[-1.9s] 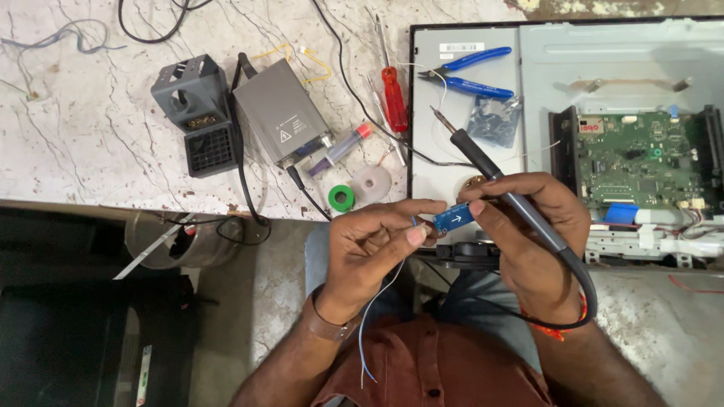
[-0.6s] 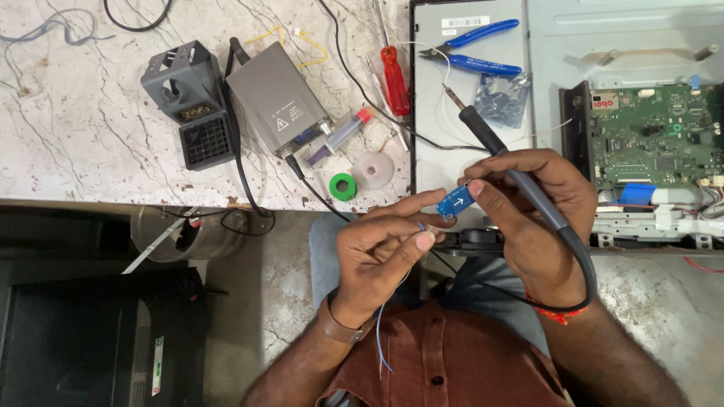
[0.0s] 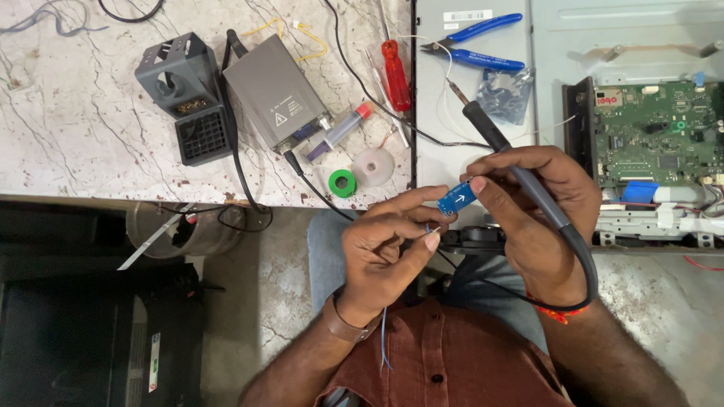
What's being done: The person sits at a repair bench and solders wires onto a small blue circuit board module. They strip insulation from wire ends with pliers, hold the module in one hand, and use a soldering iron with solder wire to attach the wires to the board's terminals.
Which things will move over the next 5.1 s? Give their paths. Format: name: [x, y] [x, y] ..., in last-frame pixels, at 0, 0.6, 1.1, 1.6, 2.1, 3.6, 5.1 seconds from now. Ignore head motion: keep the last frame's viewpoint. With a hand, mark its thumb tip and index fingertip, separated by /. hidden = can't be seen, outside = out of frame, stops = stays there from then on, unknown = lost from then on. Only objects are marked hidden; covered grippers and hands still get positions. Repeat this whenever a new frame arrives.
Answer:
small blue circuit board module: [457, 199] [446, 190] [448, 200] [446, 200] [440, 198] [347, 224] [349, 221]
black and grey soldering iron: [511, 158] [516, 155] [497, 160] [493, 161] [491, 161] [438, 242] [437, 281]
thin blue and white wire pair: [385, 310] [381, 327] [375, 335] [371, 335] [370, 337] [328, 278] [339, 355]
left hand: [432, 238]/[427, 239] [428, 224]/[423, 229] [431, 231]/[425, 232] [432, 236]/[428, 238] [426, 231]/[424, 235] [344, 257]/[342, 260] [347, 252]/[344, 260]
right hand: [477, 182]/[493, 163] [486, 180]/[498, 169] [467, 189]/[478, 165] [465, 189]/[475, 170] [465, 185]/[475, 168] [431, 246]/[431, 227] [437, 284]/[432, 275]

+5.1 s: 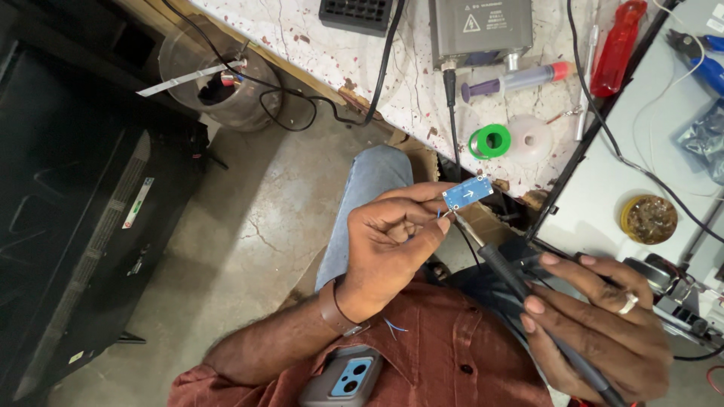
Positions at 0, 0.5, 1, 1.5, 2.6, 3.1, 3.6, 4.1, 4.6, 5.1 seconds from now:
small blue circuit board module: [467, 193] [468, 195] [469, 196] [467, 196] [497, 247] [504, 244] [501, 254] [488, 238] [471, 232] [476, 230]
black and grey soldering iron: [532, 305] [528, 303] [527, 303] [526, 302] [548, 233] [559, 230] [548, 233] [602, 239] [568, 268] [566, 266]
left hand: [443, 224]/[439, 231] [443, 225]/[439, 231] [444, 226]/[440, 232] [441, 226]/[437, 232] [464, 266]/[457, 273] [465, 260]/[470, 252] [464, 264]/[470, 260] [453, 259]/[457, 254] [439, 254]/[440, 252] [441, 251]/[447, 248]
right hand: [526, 307]/[532, 298] [521, 306]/[528, 299] [522, 305]/[529, 302] [522, 307]/[531, 302] [510, 264]/[531, 242] [517, 260]/[540, 241] [514, 267]/[534, 247] [595, 279]/[609, 243] [565, 268]/[579, 259] [559, 267]/[576, 256]

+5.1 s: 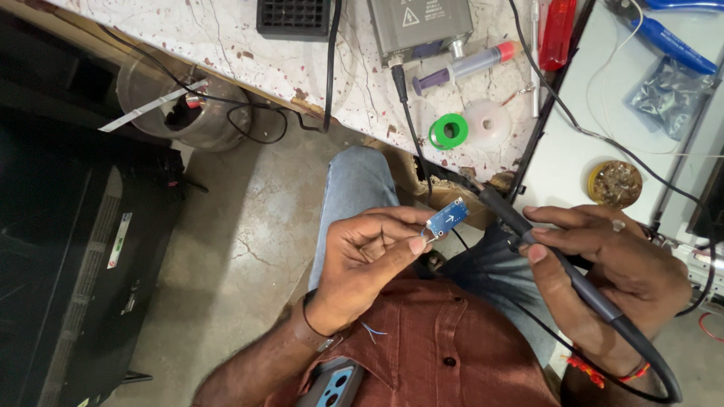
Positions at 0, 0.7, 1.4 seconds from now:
small blue circuit board module: [447, 218] [443, 220] [461, 241]
black and grey soldering iron: [536, 241] [557, 254] [509, 200]
left hand: [416, 244]/[421, 240] [418, 243]/[417, 244] [429, 263]/[430, 263]
right hand: [529, 243]/[544, 230] [563, 262]/[577, 253] [471, 239]/[495, 222]

